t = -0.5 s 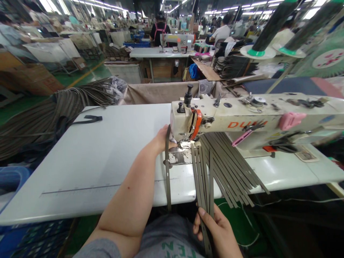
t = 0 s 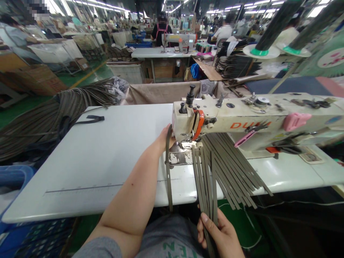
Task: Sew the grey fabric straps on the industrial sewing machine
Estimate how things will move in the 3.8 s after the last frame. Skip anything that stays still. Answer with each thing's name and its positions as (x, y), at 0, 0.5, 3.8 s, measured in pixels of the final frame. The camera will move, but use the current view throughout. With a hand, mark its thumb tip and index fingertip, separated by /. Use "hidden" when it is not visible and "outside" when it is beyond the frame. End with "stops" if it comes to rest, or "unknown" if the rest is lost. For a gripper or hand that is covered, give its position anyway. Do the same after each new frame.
long grey fabric strap: (168, 166) (167, 166) (161, 165)
right hand: (201, 210)/(201, 218) (196, 210)/(196, 221) (201, 211)/(195, 212)

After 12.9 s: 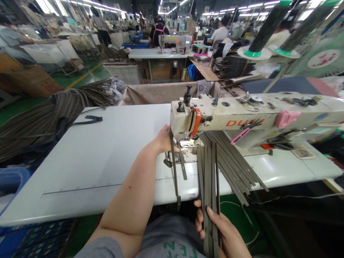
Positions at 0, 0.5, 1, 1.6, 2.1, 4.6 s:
long grey fabric strap: (174, 166) (164, 164) hidden hidden (167, 165) hidden
right hand: (205, 202)/(196, 201) (204, 207)/(196, 209) (201, 206)/(199, 221) (200, 207)/(199, 214) (200, 209)/(199, 223) (199, 209)/(196, 218)

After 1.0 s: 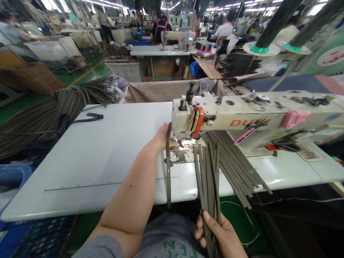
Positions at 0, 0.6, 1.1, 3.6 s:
right hand: (202, 208)/(199, 222) (201, 208)/(199, 214) (200, 210)/(200, 224) (200, 210)/(196, 219)

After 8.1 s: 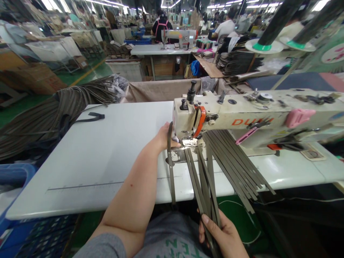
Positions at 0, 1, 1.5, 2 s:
bunch of grey fabric straps: (206, 195) (204, 193) (204, 188) (204, 187)
right hand: (202, 211)/(197, 211) (197, 207)/(199, 210) (194, 198)/(197, 201) (194, 199)/(198, 203)

